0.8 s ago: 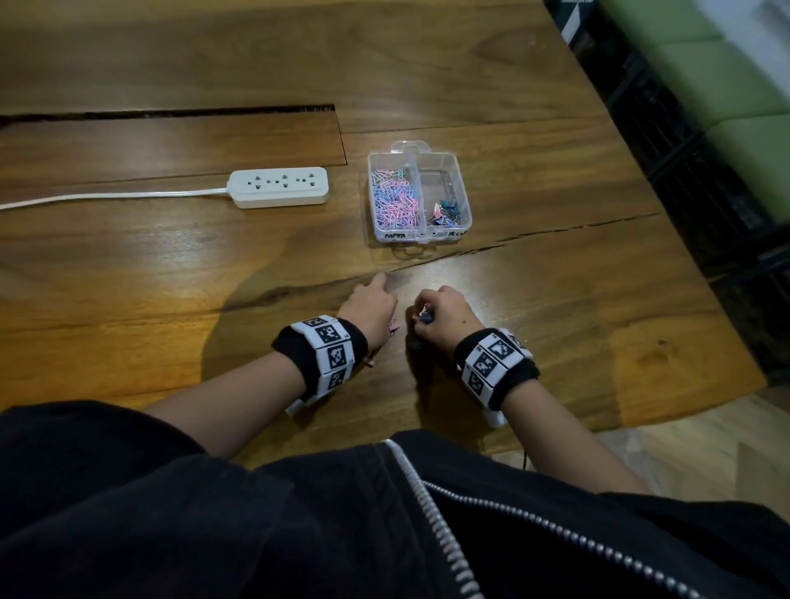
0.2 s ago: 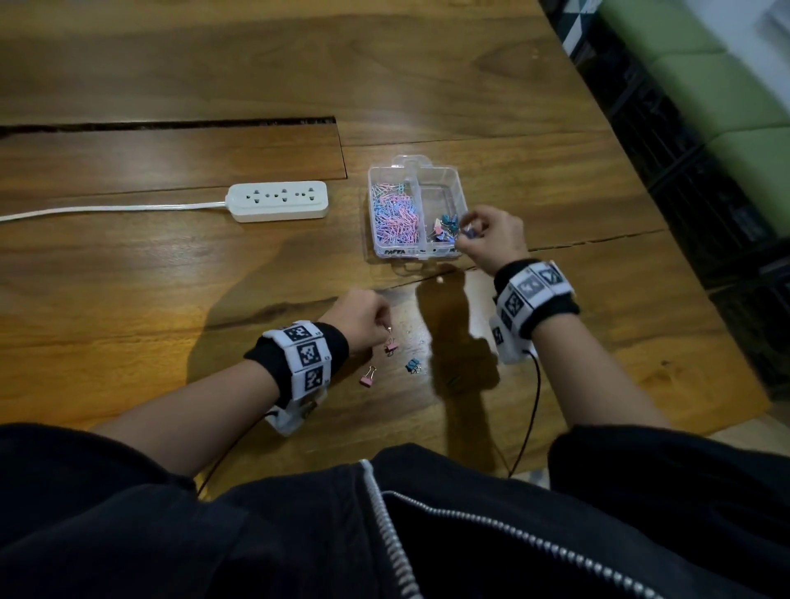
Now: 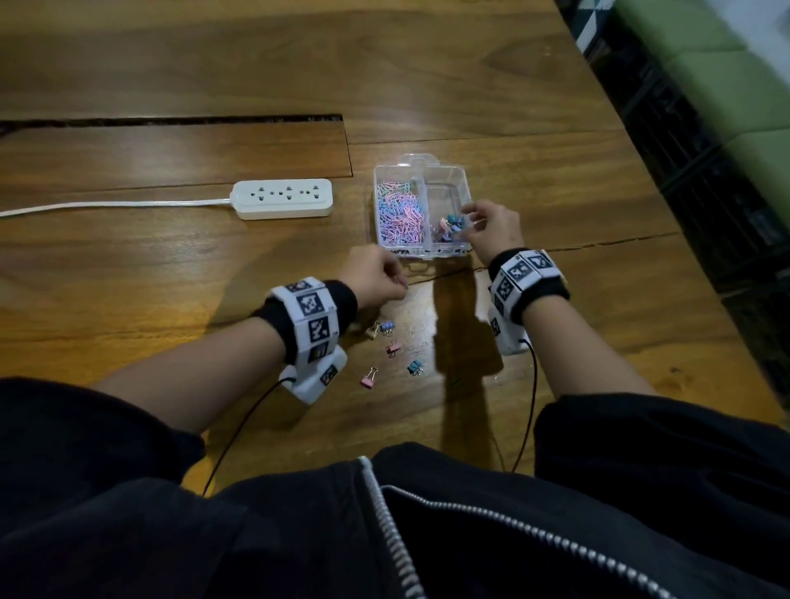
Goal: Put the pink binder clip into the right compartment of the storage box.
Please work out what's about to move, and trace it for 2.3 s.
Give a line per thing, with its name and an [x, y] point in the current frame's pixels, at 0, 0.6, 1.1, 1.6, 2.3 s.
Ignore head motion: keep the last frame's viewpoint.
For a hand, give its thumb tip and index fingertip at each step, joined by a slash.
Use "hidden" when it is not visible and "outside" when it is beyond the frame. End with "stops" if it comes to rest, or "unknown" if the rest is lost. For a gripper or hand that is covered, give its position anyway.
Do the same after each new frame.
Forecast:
pink binder clip: [369, 378] [369, 378] [369, 378] [380, 366] [395, 348]
light blue binder clip: [386, 326] [386, 326] [388, 334] [390, 342] hidden
left hand: [406, 289]/[407, 286] [450, 240]/[468, 219] [373, 393]/[376, 299] [373, 341]/[378, 328] [397, 336]/[406, 342]
right hand: [463, 229]/[461, 210] [441, 343]/[435, 321] [395, 381]/[378, 312] [394, 346]/[381, 329] [441, 317]/[444, 319]

